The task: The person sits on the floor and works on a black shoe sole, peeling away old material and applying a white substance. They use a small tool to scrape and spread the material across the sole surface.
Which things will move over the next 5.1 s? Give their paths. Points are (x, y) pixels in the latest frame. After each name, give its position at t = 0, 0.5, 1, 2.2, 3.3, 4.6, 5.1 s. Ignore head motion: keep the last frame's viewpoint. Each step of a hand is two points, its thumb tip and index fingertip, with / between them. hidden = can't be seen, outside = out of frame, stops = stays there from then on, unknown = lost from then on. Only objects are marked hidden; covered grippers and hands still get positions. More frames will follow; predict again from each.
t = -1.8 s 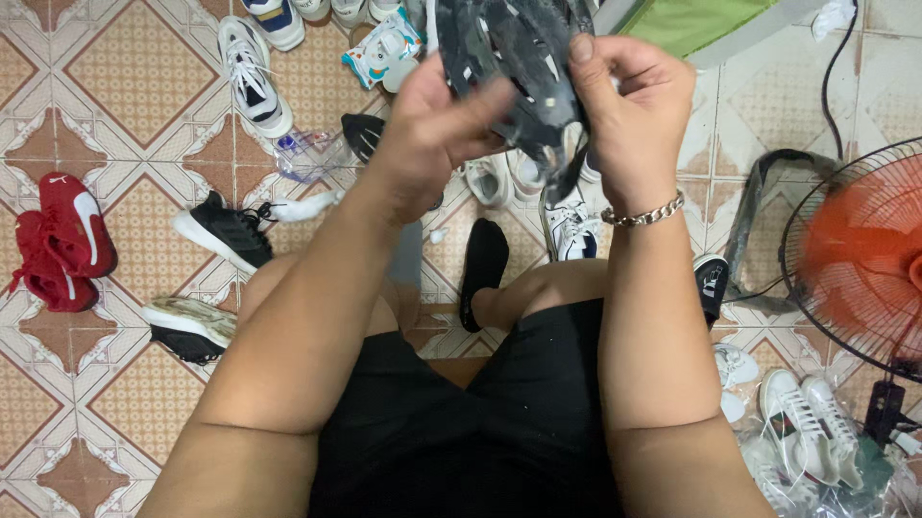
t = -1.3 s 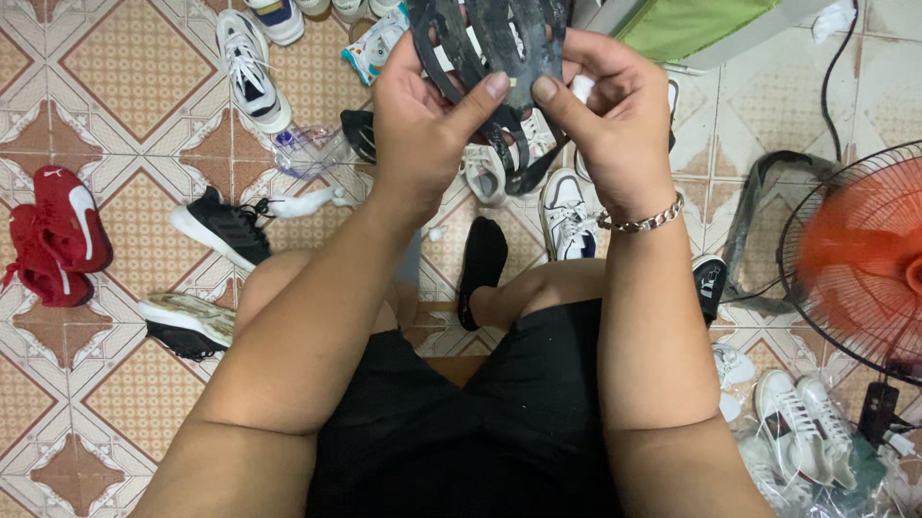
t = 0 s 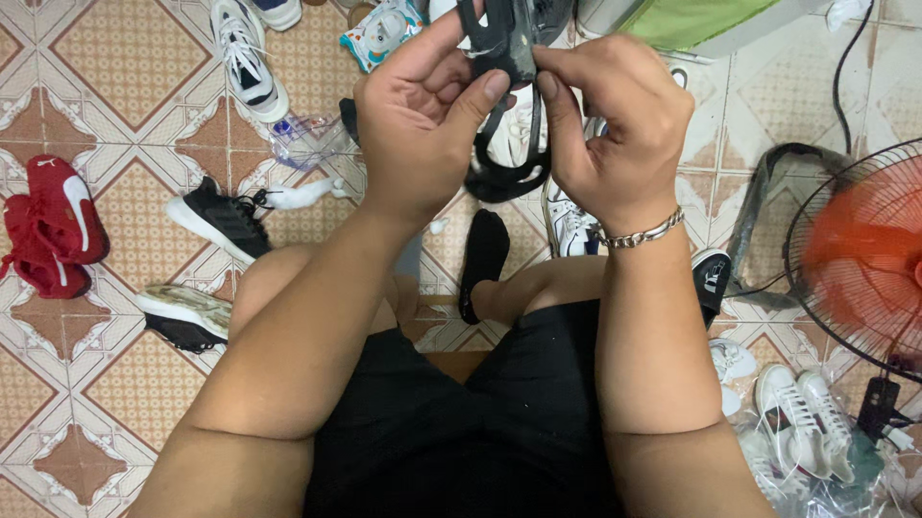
black slotted plastic shoe sole: (511, 60) (517, 78) (518, 73) (513, 61) (508, 62) (494, 52) (509, 60)
left hand: (502, 77)/(486, 10) (509, 92)/(519, 44) (509, 91)/(513, 39) (515, 93)/(506, 30) (510, 88)/(494, 24) (498, 66)/(478, 0) (504, 80)/(492, 18)
right hand: (553, 71)/(548, 59) (544, 94)/(538, 89) (542, 80)/(541, 83) (543, 84)/(539, 75) (542, 71)/(538, 62) (534, 53)/(531, 44) (542, 74)/(536, 65)

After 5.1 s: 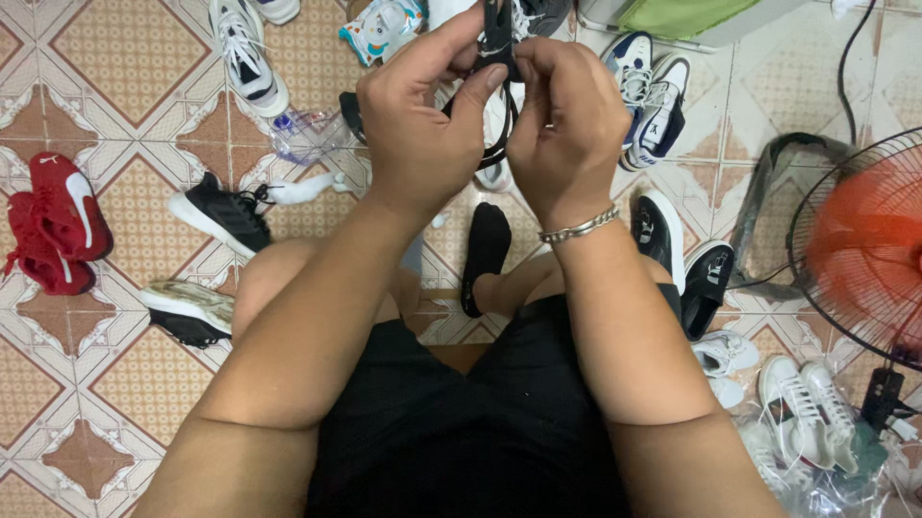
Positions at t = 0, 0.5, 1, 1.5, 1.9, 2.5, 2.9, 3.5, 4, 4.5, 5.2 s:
black slotted plastic shoe sole: (498, 50) (494, 51) (488, 47) (496, 46) (503, 38) (522, 7) outside (617, 28) (624, 25) (625, 45) (510, 75)
small white cotton wad: hidden hidden hidden hidden (622, 73) (596, 77) hidden hidden hidden hidden (589, 32)
left hand: (495, 71)/(480, 9) (495, 72)/(482, 11) (495, 70)/(479, 14) (498, 79)/(485, 12) (478, 45)/outside (512, 67)/(483, 9) (507, 76)/(512, 8) (524, 118)/(541, 50) (521, 134)/(547, 10) (518, 110)/outside (491, 72)/outside
right hand: (532, 63)/(525, 54) (527, 60)/(521, 50) (527, 62)/(520, 53) (529, 70)/(523, 43) (584, 17)/(585, 3) (555, 65)/(569, 25) (570, 48)/(579, 7) (668, 19)/(660, 21) (705, 15)/(690, 48) (721, 22)/(699, 46) (572, 42)/(611, 0)

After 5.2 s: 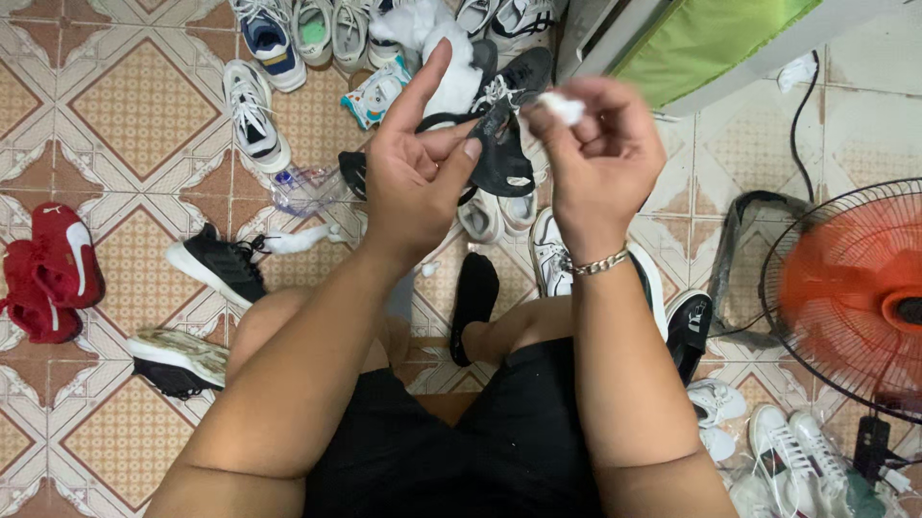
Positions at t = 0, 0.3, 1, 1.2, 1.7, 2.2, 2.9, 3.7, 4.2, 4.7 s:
black slotted plastic shoe sole: (493, 144) (507, 152) (508, 159) (498, 172) (508, 169) (500, 183) (510, 170) (500, 187) (503, 177) (515, 174)
small white cotton wad: (560, 108) (517, 108) (514, 121) (514, 122) (513, 124) (493, 149) (517, 125) hidden hidden (522, 125)
left hand: (476, 142)/(441, 46) (484, 150)/(431, 41) (486, 158)/(414, 46) (486, 159)/(409, 45) (482, 168)/(405, 53) (489, 167)/(409, 55) (492, 166)/(411, 53) (493, 171)/(420, 55) stops
right hand: (546, 115)/(577, 83) (526, 113)/(533, 105) (523, 104)/(522, 108) (515, 127)/(514, 130) (528, 111)/(522, 117) (519, 126)/(519, 139) (529, 113)/(525, 126) (510, 130)/(511, 145) (512, 132)/(515, 142) (527, 108)/(525, 119)

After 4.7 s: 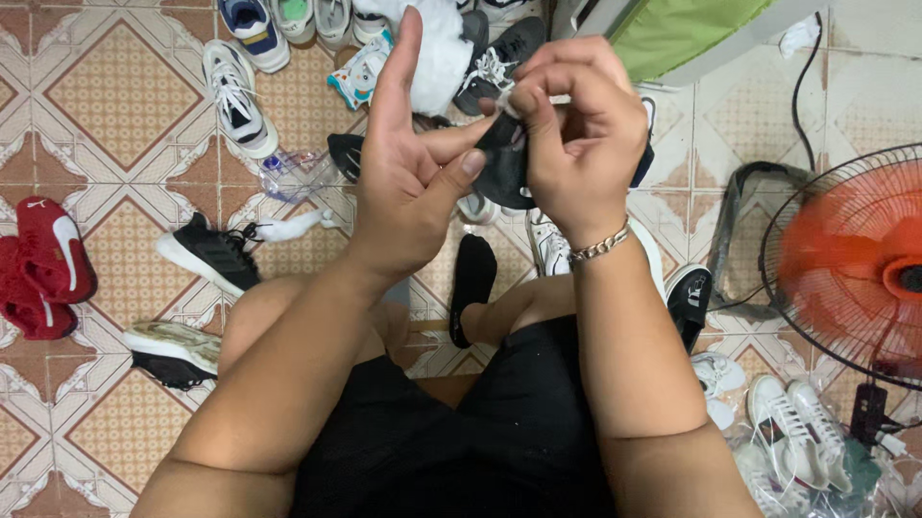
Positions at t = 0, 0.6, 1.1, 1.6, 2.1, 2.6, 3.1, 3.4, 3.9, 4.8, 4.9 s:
black slotted plastic shoe sole: (503, 154) (501, 155) (491, 163) (481, 146) (489, 156) (502, 56) (473, 114) (477, 128) (486, 157) (496, 166) (486, 161)
small white cotton wad: (509, 101) (515, 93) (525, 102) (546, 110) (567, 118) (555, 102) (543, 84) (535, 73) (518, 82) (487, 99) (484, 101)
left hand: (475, 155)/(394, 30) (469, 147)/(388, 28) (448, 134)/(407, 26) (487, 117)/(481, 95) (454, 130)/(484, 100) (485, 124)/(497, 93) (464, 101)/(475, 85) (470, 106)/(482, 80) (492, 146)/(508, 96) (496, 161)/(513, 110) (495, 161)/(513, 104)
right hand: (513, 82)/(513, 95) (534, 67)/(532, 78) (536, 104)/(522, 81) (515, 115)/(520, 117) (529, 103)/(531, 110) (557, 64)/(541, 66) (537, 93)/(554, 42) (528, 79)/(551, 45) (492, 105)/(498, 97) (479, 122)/(485, 126) (489, 94)/(493, 97)

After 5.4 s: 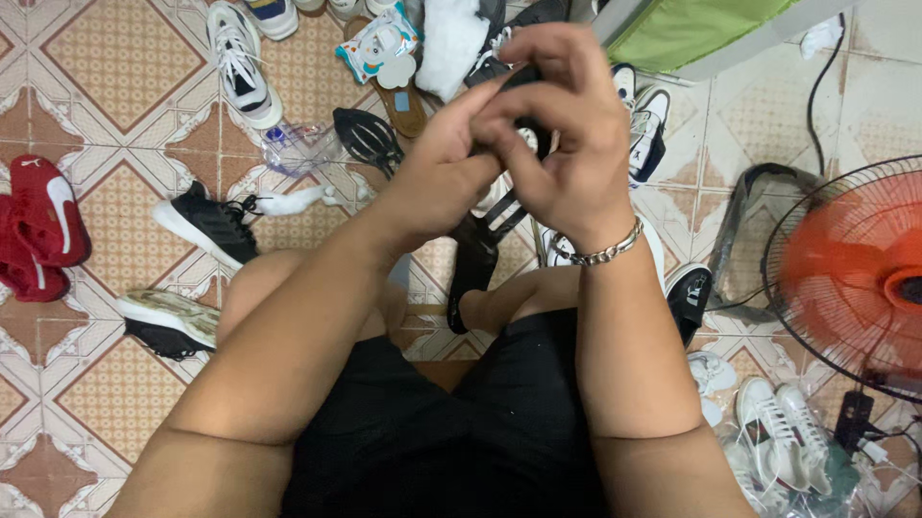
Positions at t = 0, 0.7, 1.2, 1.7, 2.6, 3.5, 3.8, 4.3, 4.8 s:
black slotted plastic shoe sole: (511, 158) (498, 107) (501, 135) (488, 94) (509, 108) (505, 107) (504, 111) (509, 108) (518, 111)
small white cotton wad: hidden hidden (592, 85) (515, 75) (531, 80) (515, 94) (508, 100) (531, 79) (642, 52)
left hand: (516, 155)/(531, 69) (484, 84)/(502, 64) (482, 98)/(499, 111) (467, 98)/(497, 78) (487, 118)/(515, 78) (491, 122)/(519, 73) (493, 127)/(515, 75) (490, 129)/(510, 75) (482, 121)/(514, 72)
right hand: (489, 123)/(500, 115) (579, 70)/(571, 52) (557, 82)/(573, 47) (520, 80)/(527, 65) (546, 77)/(540, 77) (529, 100)/(534, 101) (523, 100)/(530, 103) (535, 77)/(534, 78) (663, 50)/(670, 43)

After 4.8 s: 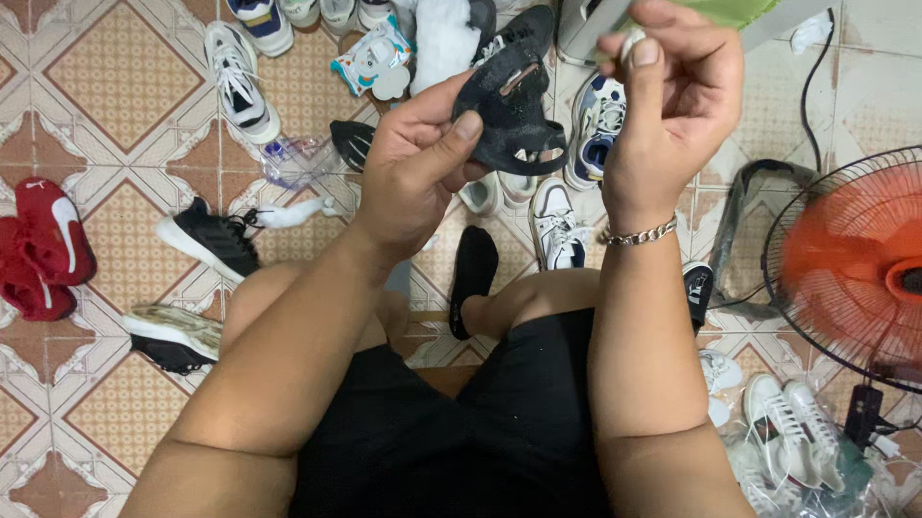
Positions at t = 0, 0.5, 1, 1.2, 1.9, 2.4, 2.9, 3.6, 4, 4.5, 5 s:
black slotted plastic shoe sole: (510, 108) (493, 83) (491, 79) (486, 84) (480, 78) (483, 78) (479, 60) (486, 72) (490, 82) (496, 101) (469, 118)
small white cotton wad: (632, 45) hidden hidden hidden hidden hidden hidden (564, 116) (563, 118) stops
left hand: (474, 119)/(505, 69) (492, 120)/(501, 63) (499, 133)/(506, 65) (495, 121)/(500, 59) (485, 122)/(487, 52) (483, 113)/(486, 44) (499, 119)/(498, 53) (479, 109)/(489, 47) (497, 115)/(504, 49) (468, 87)/(488, 34) (418, 30)/(451, 19)
right hand: (653, 41)/(660, 34) (523, 89)/(529, 69) (520, 95)/(525, 80) (516, 89)/(518, 85) (506, 92)/(505, 67) (519, 83)/(514, 67) (514, 87)/(514, 76) (523, 82)/(536, 67) (525, 91)/(524, 80) (571, 63)/(569, 59) (513, 124)/(512, 115)

